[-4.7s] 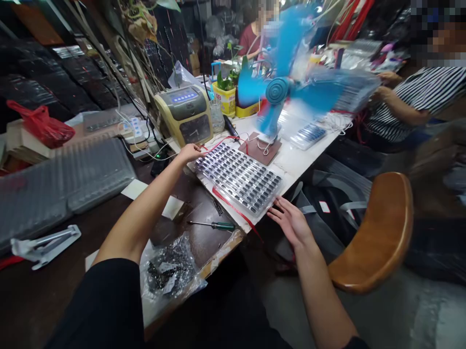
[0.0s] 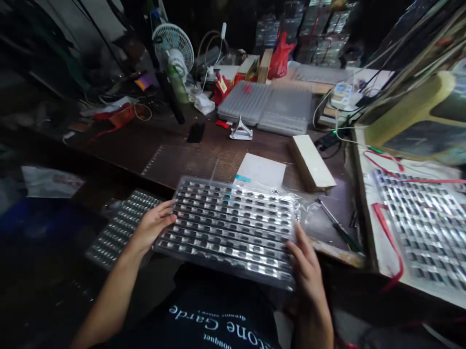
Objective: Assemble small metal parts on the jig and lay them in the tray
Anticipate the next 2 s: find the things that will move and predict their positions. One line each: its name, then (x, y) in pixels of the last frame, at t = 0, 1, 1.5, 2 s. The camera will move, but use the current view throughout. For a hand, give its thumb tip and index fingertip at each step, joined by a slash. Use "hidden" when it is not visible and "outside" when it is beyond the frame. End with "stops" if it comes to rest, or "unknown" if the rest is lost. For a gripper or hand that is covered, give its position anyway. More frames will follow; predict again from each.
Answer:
clear tray filled with metal clasps: (229, 230) (205, 219) (199, 220) (196, 219)
thin clear plastic cover sheet: (232, 230) (204, 217) (199, 219) (195, 217)
left hand: (179, 214)/(179, 200) (169, 209)/(171, 201) (157, 205)/(164, 204) (153, 214)/(157, 189)
right hand: (288, 240)/(292, 218) (243, 222)/(248, 209) (245, 228)/(247, 212) (237, 238)/(250, 213)

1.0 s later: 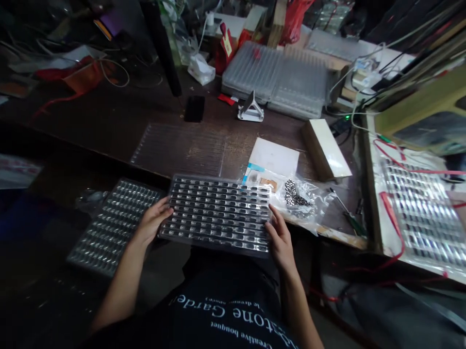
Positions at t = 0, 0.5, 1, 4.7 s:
clear tray filled with metal clasps: (217, 214) (210, 216) (208, 216) (299, 139)
thin clear plastic cover sheet: (218, 214) (212, 215) (208, 214) hidden
left hand: (175, 207)/(173, 195) (158, 201)/(164, 199) (158, 215)/(155, 183) (220, 162)/(221, 150)
right hand: (266, 219)/(268, 203) (270, 225)/(265, 205) (260, 236)/(266, 206) unknown

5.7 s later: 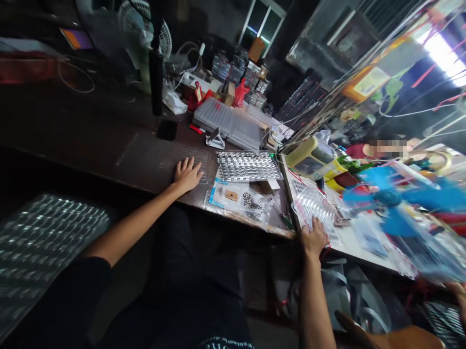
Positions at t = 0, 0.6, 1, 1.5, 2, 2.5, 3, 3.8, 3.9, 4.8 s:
small silver metal clasp: hidden hidden hidden (223, 176) (229, 187) (233, 193) (235, 195) (234, 194) (235, 195) (240, 195)
left hand: (202, 172)/(201, 163) (206, 170)/(205, 163) (212, 174)/(214, 169) (228, 179)/(226, 179) (231, 189)/(230, 187) (235, 191)/(231, 190) (235, 193)/(234, 193) (235, 194)/(237, 194) (236, 193)/(237, 194) (243, 195)/(243, 195)
right hand: (306, 225)/(308, 211) (253, 203)/(250, 202) (252, 197)/(249, 196) (251, 206)/(247, 206) (251, 190)/(247, 191) (250, 188)/(243, 184) (248, 188)/(242, 188) (244, 192)/(239, 194) (243, 192)/(238, 193) (253, 205)/(252, 205)

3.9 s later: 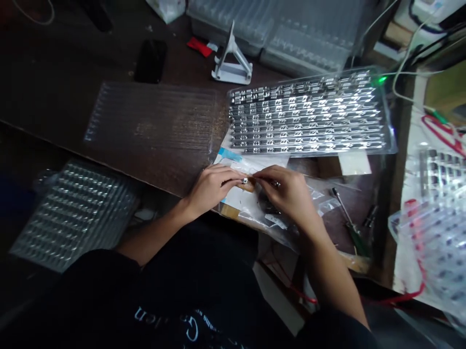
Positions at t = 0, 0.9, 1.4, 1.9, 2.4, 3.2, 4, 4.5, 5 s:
plastic bag with pile of tiny metal parts: (269, 202) (269, 202) (269, 202) (269, 202) (276, 190) (282, 191) (274, 193) (268, 196) (268, 196)
small silver metal clasp: (243, 181) (254, 183) (252, 179) (251, 181) (253, 178) (277, 241) (241, 210) (222, 193) (213, 170)
left hand: (244, 178)/(247, 179) (260, 183)/(260, 183) (255, 179)/(254, 180) (252, 180)/(252, 181) (254, 178)/(253, 169) (272, 237)/(284, 241) (275, 251)/(284, 257) (219, 191)/(227, 191) (213, 171)/(217, 164)
right hand: (261, 177)/(251, 178) (283, 200)/(280, 197) (278, 201)/(274, 202) (277, 202)/(272, 205) (275, 202)/(272, 203) (317, 202)/(309, 197) (298, 204)/(288, 197) (285, 197)/(279, 197) (261, 177)/(248, 178)

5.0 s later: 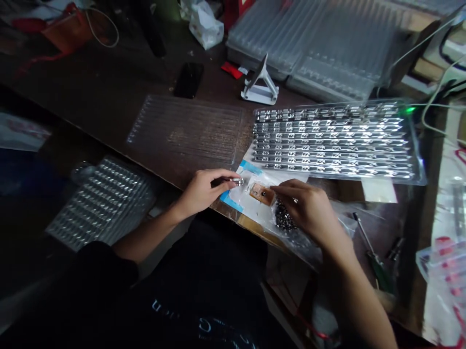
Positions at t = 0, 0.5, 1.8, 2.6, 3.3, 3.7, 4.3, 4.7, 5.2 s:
small silver metal clasp: (237, 181) (229, 170) (220, 157) stops
small silver metal clasp: hidden hidden (258, 164) (263, 190) (262, 193) (252, 190) (270, 196) (269, 195) (248, 181)
left hand: (237, 182)/(241, 177) (228, 171)/(230, 165) (264, 165)/(266, 164) (262, 189)/(264, 189) (261, 191)/(261, 192) (251, 190)/(252, 187) (274, 198)/(272, 196) (272, 196)/(270, 196) (250, 184)/(251, 170)
right hand: (282, 194)/(268, 192) (267, 197)/(260, 194) (297, 218)/(292, 213) (294, 203)/(284, 203) (275, 195)/(267, 193) (267, 199)/(258, 195) (296, 213)/(290, 216) (303, 203)/(290, 200) (268, 197)/(261, 194)

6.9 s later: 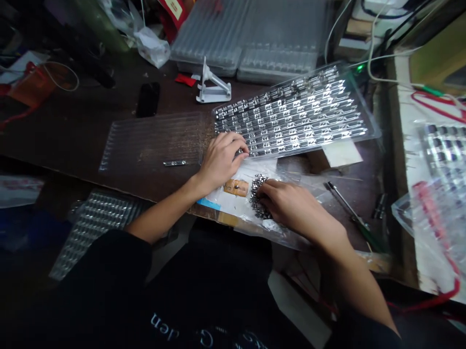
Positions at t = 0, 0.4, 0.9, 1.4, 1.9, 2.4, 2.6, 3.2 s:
small silver metal clasp: (241, 151) (224, 181) (233, 186) (226, 181) (236, 187) (238, 187) (240, 189) (218, 182)
left hand: (245, 154)/(246, 154) (225, 181)/(229, 181) (233, 186)/(231, 188) (225, 181)/(224, 183) (239, 187)/(236, 187) (241, 187)/(240, 188) (242, 188)/(240, 189) (219, 183)/(217, 172)
right hand: (263, 196)/(262, 200) (263, 192)/(255, 194) (257, 189)/(247, 189) (241, 189)/(234, 187) (255, 196)/(252, 190) (266, 194)/(258, 195) (266, 188)/(258, 189) (240, 189)/(232, 188)

